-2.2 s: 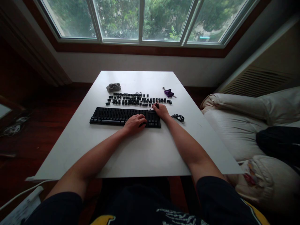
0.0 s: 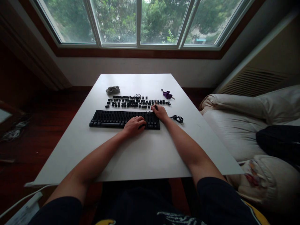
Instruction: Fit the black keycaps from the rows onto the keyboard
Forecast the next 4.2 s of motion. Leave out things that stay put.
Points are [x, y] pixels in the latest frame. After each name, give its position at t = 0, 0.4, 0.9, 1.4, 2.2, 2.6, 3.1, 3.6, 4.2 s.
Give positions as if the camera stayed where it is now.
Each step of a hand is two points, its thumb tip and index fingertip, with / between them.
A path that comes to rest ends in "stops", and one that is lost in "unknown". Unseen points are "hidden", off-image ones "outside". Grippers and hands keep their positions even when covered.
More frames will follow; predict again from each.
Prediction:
black-handled wire keycap puller: [156, 108] [156, 107] [157, 107] [158, 106] [161, 104] [158, 104] stops
left hand: [144, 127]/[146, 125] [144, 127]/[146, 125] [144, 127]/[146, 125] [144, 127]/[146, 125] [144, 127]/[146, 125] [145, 127]/[146, 125] [140, 119]/[140, 118] [144, 125]/[143, 118] [145, 126]/[143, 121]
right hand: [152, 107]/[152, 109] [153, 107]/[152, 110] [154, 106]/[152, 109] [154, 105]/[152, 109] [162, 99]/[155, 104] [153, 101]/[152, 104] stops

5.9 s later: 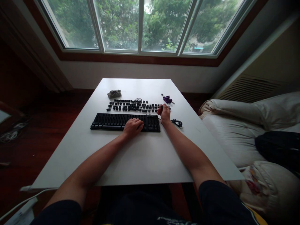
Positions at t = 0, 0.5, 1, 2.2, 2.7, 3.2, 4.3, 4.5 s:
black-handled wire keycap puller: [164, 109] [171, 107] hidden hidden [173, 106] [178, 105] [172, 105] [173, 106]
left hand: [143, 125]/[143, 126] [143, 127]/[144, 126] [143, 127]/[144, 127] [146, 134]/[149, 130] [146, 132]/[149, 128] [141, 124]/[142, 124] stops
right hand: [165, 103]/[161, 107] [171, 104]/[169, 105] unknown

